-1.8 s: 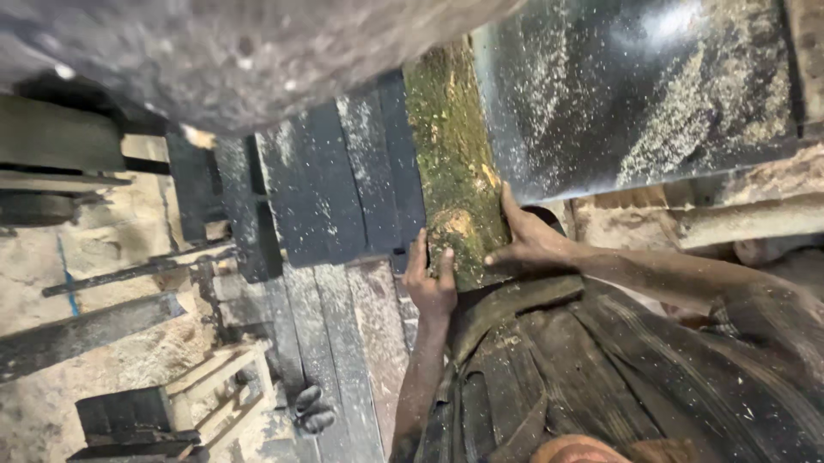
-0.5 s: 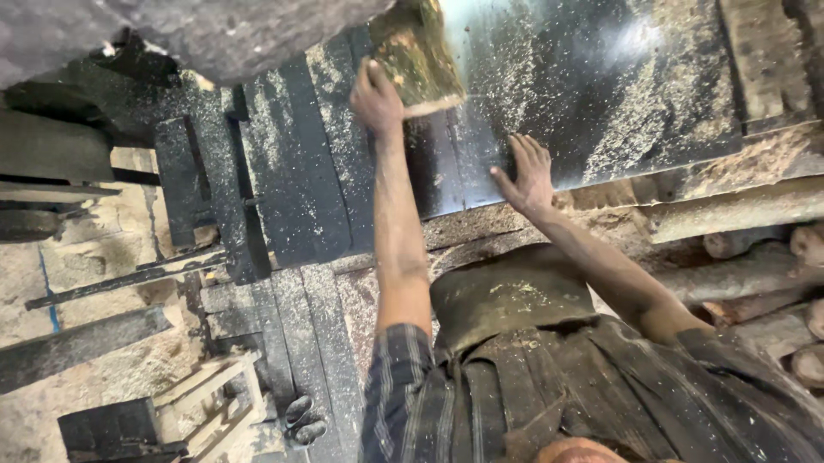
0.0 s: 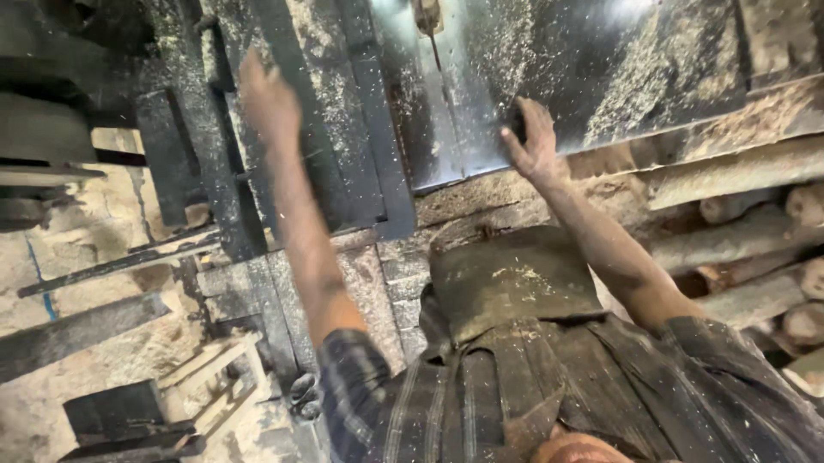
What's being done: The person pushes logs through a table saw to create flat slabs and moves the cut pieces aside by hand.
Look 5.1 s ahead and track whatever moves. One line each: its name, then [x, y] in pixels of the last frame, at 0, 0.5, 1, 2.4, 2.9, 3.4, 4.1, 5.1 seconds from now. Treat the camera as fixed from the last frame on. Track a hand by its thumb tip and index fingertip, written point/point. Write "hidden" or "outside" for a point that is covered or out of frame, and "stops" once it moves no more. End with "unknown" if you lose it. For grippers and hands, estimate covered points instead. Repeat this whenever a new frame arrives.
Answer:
pale green log with a knot: hidden hidden hidden [693, 49] [652, 73] [650, 72] [650, 72] [443, 93]
narrow dark guide board: [376, 103] [376, 103] [376, 103] [376, 103] [376, 103] [369, 152] [518, 136] [518, 136]
left hand: [275, 78]/[253, 54] [267, 208]/[266, 207] [294, 178]/[294, 178] [763, 209]/[705, 146] [416, 234]/[359, 261] [408, 253]/[395, 245] [507, 252]/[497, 229] [305, 171]/[289, 146]
right hand: [506, 134]/[522, 100] [526, 148]/[549, 115] outside [801, 167]/[817, 150] [712, 186]/[730, 154] [392, 216]/[403, 174] [643, 120]/[685, 52] [386, 152]/[370, 169]

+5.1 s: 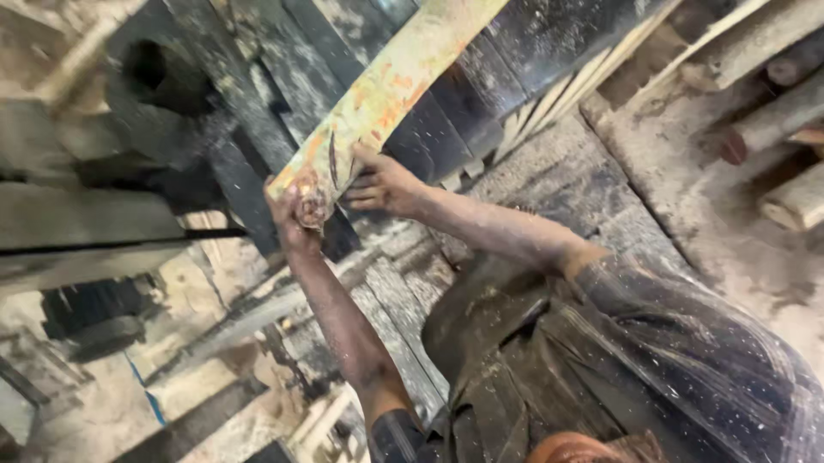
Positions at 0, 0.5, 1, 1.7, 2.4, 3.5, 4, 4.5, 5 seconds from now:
pale green log with a knot: [393, 84] [389, 61] [388, 61] [368, 65] [565, 111] [508, 193] [481, 163] [469, 134] [444, 91]
left hand: [293, 196]/[277, 178] [281, 151]/[274, 136] [290, 150]/[276, 135] [295, 155]/[270, 140] [545, 213]/[496, 189] [585, 318]/[553, 272] [571, 292]/[530, 247] [557, 263]/[517, 227] [524, 205]/[490, 179]
right hand: [361, 156]/[354, 176] [347, 68]/[389, 90] [351, 62]/[390, 82] [346, 57]/[395, 80] [584, 163]/[592, 111] [578, 315]/[579, 225] [557, 276]/[558, 196] [542, 250]/[546, 170] [513, 190]/[514, 111]

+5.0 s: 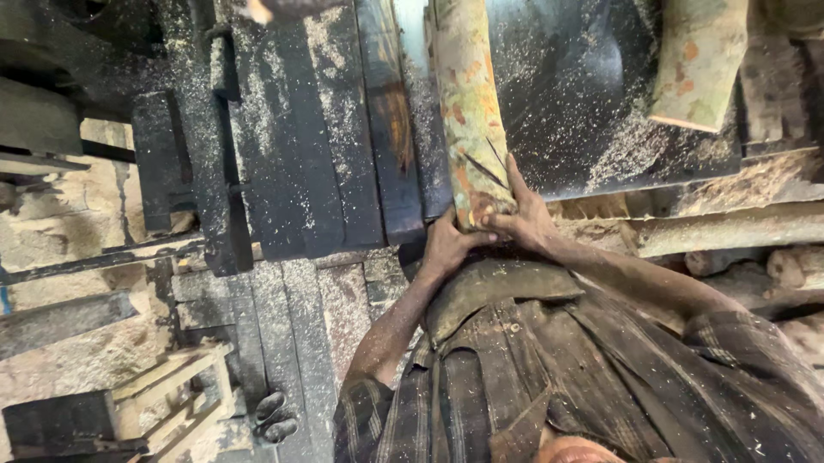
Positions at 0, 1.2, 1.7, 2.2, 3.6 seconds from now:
pale green log with a knot: [469, 103] [452, 50] outside outside [470, 164]
left hand: [495, 239]/[472, 203] [445, 121]/[418, 106] [363, 180]/[333, 163] [366, 202]/[346, 190] [498, 283]/[455, 237]
right hand: [489, 221]/[518, 152] [478, 26]/[476, 14] outside outside [473, 263]/[509, 205]

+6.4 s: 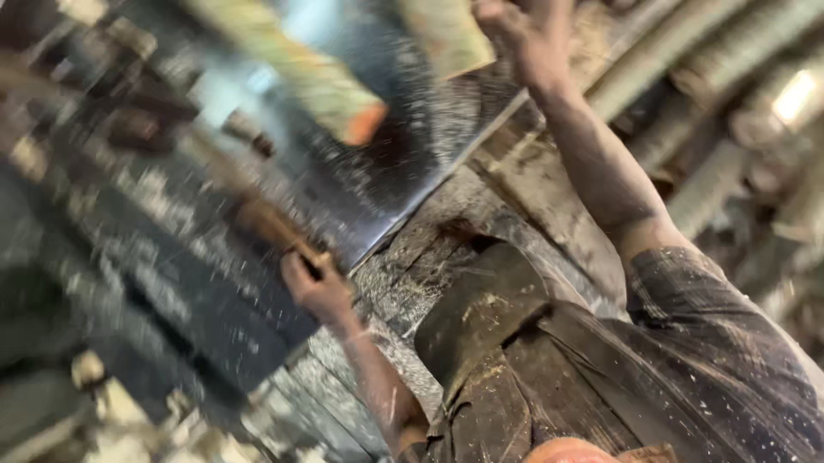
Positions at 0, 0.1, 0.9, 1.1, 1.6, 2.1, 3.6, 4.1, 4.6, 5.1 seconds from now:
pale green log with a knot: [296, 64] [336, 100] [266, 248] [249, 243] [220, 198] [196, 172] hidden hidden hidden hidden
curved pale log with orange patches: [444, 28] [444, 28] [444, 28] [444, 28] [444, 28] [444, 28] [341, 196] [344, 225] [397, 190] [368, 230]
left hand: [326, 253]/[298, 252] [342, 258]/[312, 252] [369, 324]/[345, 314] [352, 311]/[317, 303] [290, 251]/[260, 242] [250, 224]/[233, 215] [388, 281]/[417, 249] [393, 331]/[411, 303] [443, 277]/[405, 263] [462, 327]/[415, 292]
right hand: [434, 31]/outside [350, 68]/[366, 31] [325, 306]/[312, 236] [311, 295]/[302, 225] [260, 225]/[268, 165] [281, 226]/[292, 182] [413, 304]/[410, 228] [401, 341]/[393, 262] [454, 251]/[442, 200] [424, 318]/[433, 239]

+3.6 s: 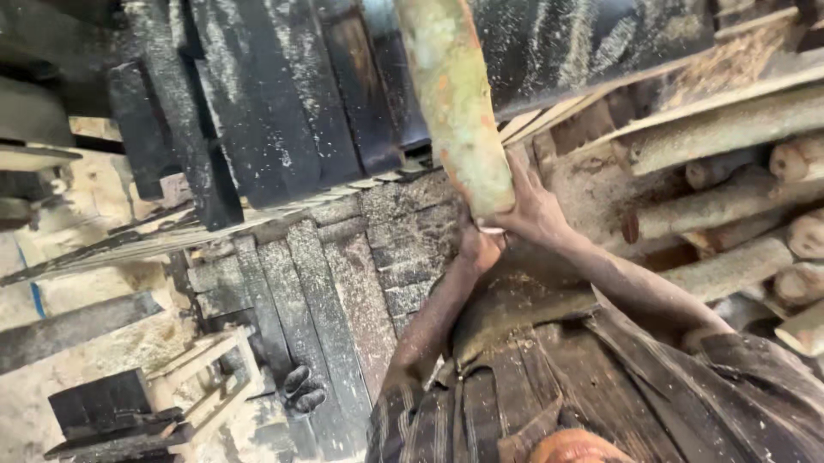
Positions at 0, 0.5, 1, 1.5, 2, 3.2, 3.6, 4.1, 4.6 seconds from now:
curved pale log with orange patches: [453, 96] [447, 123] [511, 118] [474, 137] [437, 103] [392, 9] outside outside outside
left hand: [461, 197]/[499, 184] [444, 244]/[464, 232] [516, 219]/[478, 192] [521, 268]/[487, 218] [491, 241]/[468, 200] [445, 132]/[411, 109] [436, 69]/[405, 52] [411, 78]/[388, 56] [363, 79]/[326, 64]
right hand: [488, 225]/[517, 155] [463, 250]/[482, 179] [546, 198]/[552, 149] [486, 244]/[531, 177] [455, 216]/[492, 148] [408, 105]/[446, 42] [399, 42]/outside outside outside

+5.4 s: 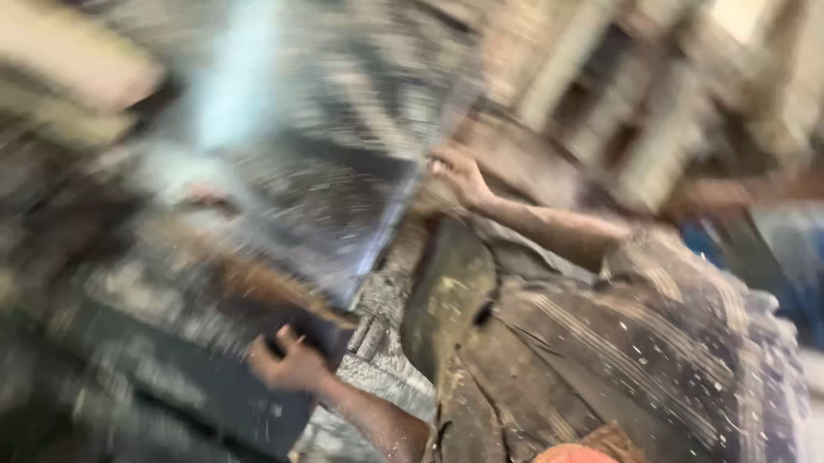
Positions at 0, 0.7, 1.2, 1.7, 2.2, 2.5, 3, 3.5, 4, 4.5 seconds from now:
curved pale log with orange patches: [71, 64] [71, 64] [335, 134] [335, 229] [317, 218] [296, 202] [260, 175] [246, 160] [225, 140] hidden
left hand: [285, 324]/[265, 336] [371, 207]/[356, 196] [429, 240]/[372, 239] [476, 271]/[416, 271] [457, 264]/[390, 261] [437, 253]/[372, 253] [399, 231]/[332, 234] [365, 213]/[303, 212] [323, 210]/[278, 216] [295, 267]/[263, 272]
right hand: [461, 123]/[463, 93] [444, 67]/[432, 68] [377, 195]/[370, 120] [446, 280]/[419, 211] [419, 269]/[394, 199] [402, 258]/[378, 190] [361, 236]/[335, 169] [330, 213]/[303, 152] [243, 138]/[230, 112] [197, 63]/[186, 41]

